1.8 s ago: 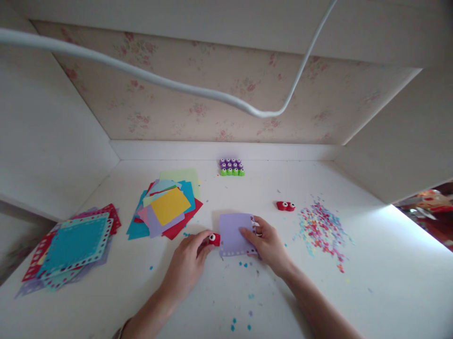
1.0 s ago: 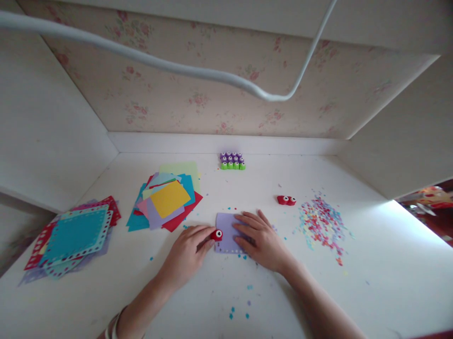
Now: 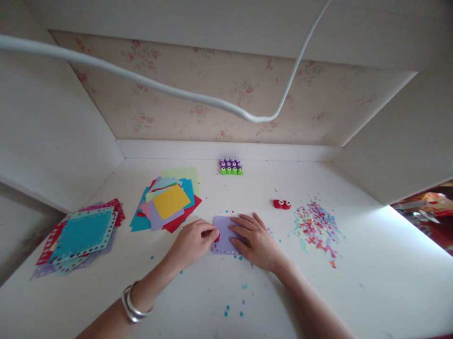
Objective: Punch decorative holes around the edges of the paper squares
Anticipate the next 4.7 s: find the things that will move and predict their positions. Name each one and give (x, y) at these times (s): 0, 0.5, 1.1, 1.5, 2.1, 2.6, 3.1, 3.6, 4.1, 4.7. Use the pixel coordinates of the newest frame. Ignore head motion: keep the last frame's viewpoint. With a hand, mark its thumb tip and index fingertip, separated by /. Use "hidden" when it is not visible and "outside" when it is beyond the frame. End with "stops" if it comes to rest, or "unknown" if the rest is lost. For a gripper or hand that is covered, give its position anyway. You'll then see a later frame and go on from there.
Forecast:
red craft punch: (215, 236) (215, 238) (198, 233) (215, 243) (264, 220) (293, 206) stops
green craft punch: (240, 171) (240, 171) (240, 171) (240, 171) (240, 171) (240, 171) (240, 171) (236, 176) (207, 241) (208, 236)
left hand: (216, 231)/(219, 236) (219, 234)/(214, 239) (200, 236)/(202, 226) (211, 247)/(214, 229) (209, 245)/(211, 233) (209, 244)/(212, 235) (217, 264)/(221, 247) (213, 257)/(219, 243) (207, 246)/(212, 233) (205, 239)/(208, 230)
right hand: (233, 240)/(227, 230) (234, 241)/(228, 230) (235, 239)/(228, 228) (219, 250)/(209, 242) unknown

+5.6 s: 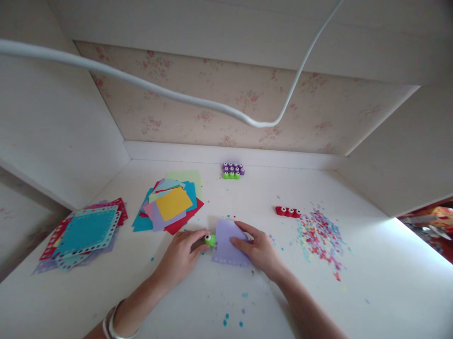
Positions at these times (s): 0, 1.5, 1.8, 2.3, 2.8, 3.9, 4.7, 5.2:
green craft punch: (210, 240) (211, 244) (211, 244) (213, 244) (213, 244) (210, 250) (302, 206) (297, 206)
left hand: (208, 243)/(210, 233) (210, 249)/(214, 240) (210, 248)/(214, 239) (215, 237)/(217, 241) (215, 239)/(210, 242) (209, 256)/(210, 237) (205, 249)/(208, 239) (203, 248)/(209, 245)
right hand: (233, 239)/(233, 224) (227, 252)/(224, 237) (226, 252)/(224, 237) (226, 252)/(224, 237) (227, 252)/(225, 237) (216, 258)/(205, 249) (305, 204)/(305, 205) (294, 193)/(290, 193)

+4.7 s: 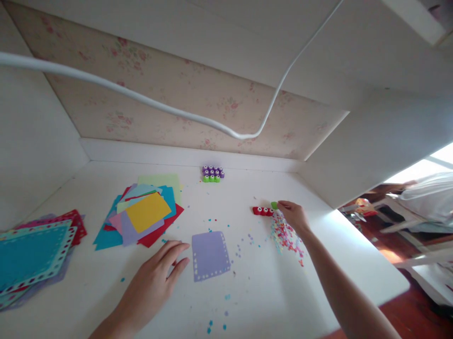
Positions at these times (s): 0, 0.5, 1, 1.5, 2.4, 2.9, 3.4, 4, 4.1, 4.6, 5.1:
green craft punch: (217, 179) (217, 179) (217, 180) (195, 233) (185, 248) (187, 249) (188, 252) (190, 250) stops
left hand: (187, 259)/(190, 247) (186, 258)/(191, 253) (187, 262)/(198, 254) (185, 251)/(188, 235) (183, 254)/(186, 242) (184, 255)/(188, 245) (185, 256)/(189, 245) (187, 255)/(192, 242) (188, 256)/(193, 241) (187, 253)/(192, 242) (188, 254)/(194, 246)
right hand: (277, 203)/(276, 204) (268, 195)/(265, 195) (216, 182)/(214, 178) (196, 233)/(196, 222) (219, 243)/(221, 230) (218, 243)/(221, 226) (216, 244)/(220, 228) (215, 246)/(217, 230) (215, 247)/(217, 231) (211, 257)/(206, 243) (209, 258)/(203, 247)

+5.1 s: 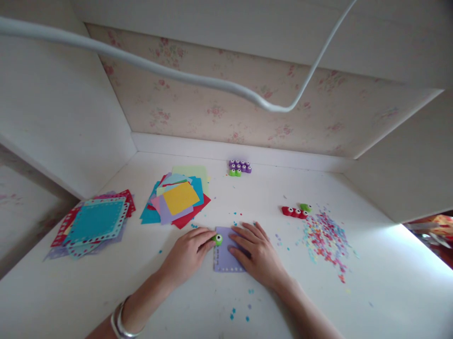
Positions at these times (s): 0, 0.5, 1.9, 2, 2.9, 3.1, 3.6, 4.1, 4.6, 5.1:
green craft punch: (217, 240) (217, 242) (214, 247) (210, 244) (245, 233) (297, 204) stops
left hand: (214, 242)/(219, 234) (214, 236)/(219, 232) (219, 237)/(217, 241) (214, 235)/(213, 239) (222, 247)/(224, 234) (221, 250)/(225, 241) (219, 249)/(225, 244) (222, 260)/(231, 262) (220, 267)/(231, 264) (223, 270)/(235, 269)
right hand: (234, 249)/(228, 238) (234, 251)/(228, 239) (234, 252)/(230, 240) (234, 252)/(230, 240) (251, 233)/(248, 228) (295, 204)/(294, 202) (302, 204)/(301, 205) (262, 188)/(261, 184) (241, 177)/(239, 173) (242, 178)/(240, 174)

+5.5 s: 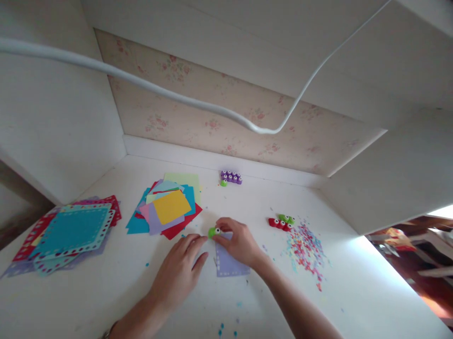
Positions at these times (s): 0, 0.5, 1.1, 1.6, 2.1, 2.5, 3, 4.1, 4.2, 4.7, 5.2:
lavender paper square: (231, 259) (233, 256) (237, 257) (235, 260) (234, 265) (230, 267) (230, 267) (231, 267) (231, 267) stops
green craft punch: (214, 233) (210, 249) (212, 247) (212, 248) (215, 251) (214, 249) (214, 250) (218, 253) (219, 253) (216, 254) (211, 257)
left hand: (205, 253)/(209, 240) (208, 253)/(214, 242) (205, 253)/(209, 242) (207, 254)/(211, 243) (211, 255)/(215, 241) (209, 252)/(214, 244) (210, 253)/(214, 245) (214, 248)/(215, 245) (215, 246)/(217, 248) (213, 249)/(209, 251) (210, 246)/(205, 250)
right hand: (216, 235)/(216, 224) (231, 252)/(229, 236) (231, 252)/(232, 237) (228, 258)/(228, 238) (230, 263)/(225, 246) (228, 267)/(223, 255) stops

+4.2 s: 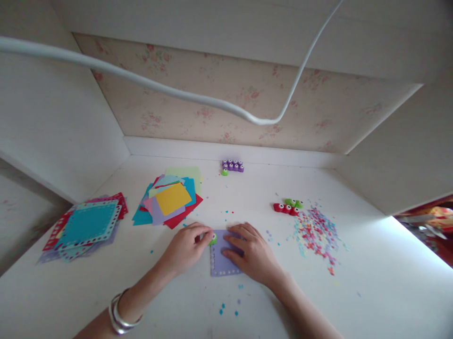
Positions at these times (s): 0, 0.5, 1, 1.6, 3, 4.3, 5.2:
lavender paper square: (228, 252) (229, 253) (229, 255) (225, 254) (225, 254) (225, 254) (237, 245)
green craft punch: (213, 239) (213, 241) (207, 242) (209, 242) hidden (280, 201) (280, 201)
green craft punch: (224, 172) (224, 172) (224, 172) (224, 172) (224, 172) (211, 238) (212, 238)
left hand: (212, 233)/(215, 235) (213, 236)/(209, 238) (209, 233)/(205, 237) (204, 242)/(211, 226) (216, 261)/(222, 260) (195, 244)/(209, 239) (209, 239)/(214, 231)
right hand: (225, 252)/(223, 241) (226, 252)/(224, 241) (226, 253)/(224, 241) (219, 248)/(211, 231) (250, 185)/(249, 181) (208, 245)/(203, 232) (238, 239)/(236, 232)

